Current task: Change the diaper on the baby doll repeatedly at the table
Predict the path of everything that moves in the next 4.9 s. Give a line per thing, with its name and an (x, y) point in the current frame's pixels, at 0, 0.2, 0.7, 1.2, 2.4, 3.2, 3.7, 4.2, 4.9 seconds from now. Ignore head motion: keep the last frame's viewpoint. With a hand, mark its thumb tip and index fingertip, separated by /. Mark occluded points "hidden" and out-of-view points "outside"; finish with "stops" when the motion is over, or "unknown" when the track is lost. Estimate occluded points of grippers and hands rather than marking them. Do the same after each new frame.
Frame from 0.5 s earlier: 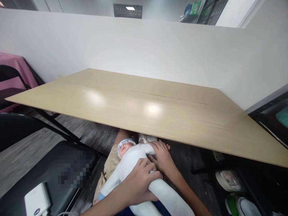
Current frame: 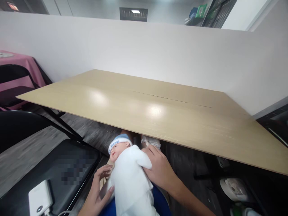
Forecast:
baby doll in white outfit: (130, 183) (129, 189) (165, 146) (159, 123) (159, 92) stops
white disposable diaper: (152, 143) (152, 143) hidden hidden hidden hidden (155, 155) (154, 156) (156, 147)
left hand: (111, 184)/(109, 171) (112, 196)/(112, 171) (142, 133)/(143, 126) (141, 115)/(138, 113) (145, 92)/(143, 88) (140, 95)/(137, 89) (151, 146)/(148, 152) (153, 150)/(150, 153) (151, 151)/(149, 145)
right hand: (144, 161)/(140, 157) (147, 169)/(141, 160) (187, 136)/(189, 137) (179, 126)/(180, 126) (173, 98)/(175, 95) (174, 102)/(178, 95) (165, 152)/(163, 150) (157, 155)/(155, 155) (157, 156)/(156, 146)

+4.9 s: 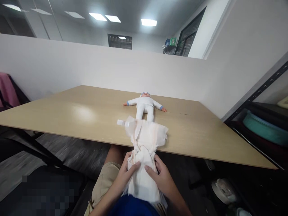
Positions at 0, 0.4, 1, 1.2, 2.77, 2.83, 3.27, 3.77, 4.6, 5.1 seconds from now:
baby doll in white outfit: (145, 104) (145, 104) (145, 104) (145, 104) (143, 97) (143, 97) (142, 99) (144, 103) (144, 106) (144, 106)
white disposable diaper: (144, 156) (144, 159) (141, 153) (141, 147) hidden hidden hidden (142, 116) (141, 118) (144, 109)
left hand: (140, 160)/(138, 155) (140, 164)/(138, 159) (129, 151)/(129, 148) (128, 125)/(133, 121) (151, 98)/(153, 95) (151, 98)/(153, 95) (148, 107)/(150, 103) (136, 116)/(138, 113) (135, 125)/(136, 120) (139, 101)/(139, 102)
right hand: (145, 164)/(145, 155) (154, 158)/(159, 149) (136, 140)/(138, 131) (136, 141)/(138, 132) unknown

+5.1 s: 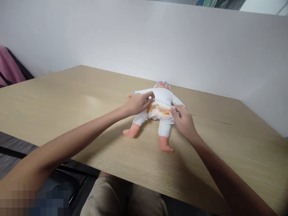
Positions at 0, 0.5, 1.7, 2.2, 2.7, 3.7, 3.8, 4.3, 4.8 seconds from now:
white disposable diaper: (160, 113) (159, 107) (159, 117) (158, 115) (156, 116) (158, 114) (158, 114) (156, 114) (158, 115)
left hand: (153, 99)/(152, 100) (156, 92)/(154, 95) (172, 116)/(172, 108) (171, 116)/(173, 103) (169, 115)/(174, 98) (137, 106)/(134, 108) (136, 104)/(133, 107) (139, 96)/(136, 102) (156, 95)/(152, 102)
right hand: (172, 108)/(171, 113) (167, 97)/(166, 100) (175, 119)/(180, 121) (173, 107)/(177, 113) (169, 114)/(165, 104) (148, 100)/(148, 96) (148, 99)/(147, 96) (145, 103)/(147, 105) (151, 103)/(150, 93)

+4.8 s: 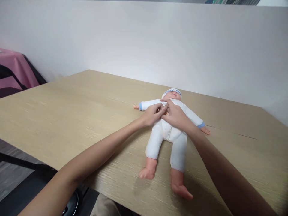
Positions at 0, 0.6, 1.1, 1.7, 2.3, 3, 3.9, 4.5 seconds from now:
left hand: (168, 106)/(163, 113) (163, 109)/(159, 110) (173, 138)/(170, 138) (168, 138)/(160, 138) (167, 137)/(163, 137) (166, 134)/(159, 129) (165, 135)/(158, 129) (167, 135)/(163, 133)
right hand: (161, 113)/(160, 101) (164, 109)/(164, 105) (182, 132)/(177, 127) (171, 141)/(173, 143) (171, 143)/(173, 140) (176, 138)/(176, 139) stops

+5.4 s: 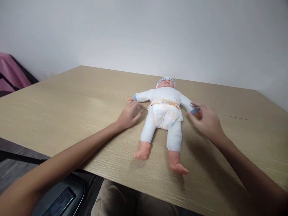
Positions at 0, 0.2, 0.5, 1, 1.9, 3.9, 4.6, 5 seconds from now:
baby doll in white outfit: (165, 102) (166, 102) (165, 102) (200, 208) outside outside stops
white disposable diaper: (165, 115) (165, 115) (165, 115) (165, 115) (165, 115) (165, 115) (165, 115) outside
left hand: (144, 111)/(145, 108) (147, 101)/(145, 93) (151, 99)/(144, 98) outside/(140, 199) outside unknown
right hand: (188, 113)/(189, 105) (181, 106)/(185, 97) (181, 104)/(184, 104) (207, 157)/(194, 141) outside/(156, 207) unknown

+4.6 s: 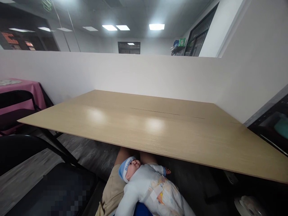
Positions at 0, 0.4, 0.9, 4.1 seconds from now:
baby doll in white outfit: (148, 185) (148, 185) (148, 185) (137, 193)
white disposable diaper: (164, 197) (165, 199) (167, 203) (153, 166)

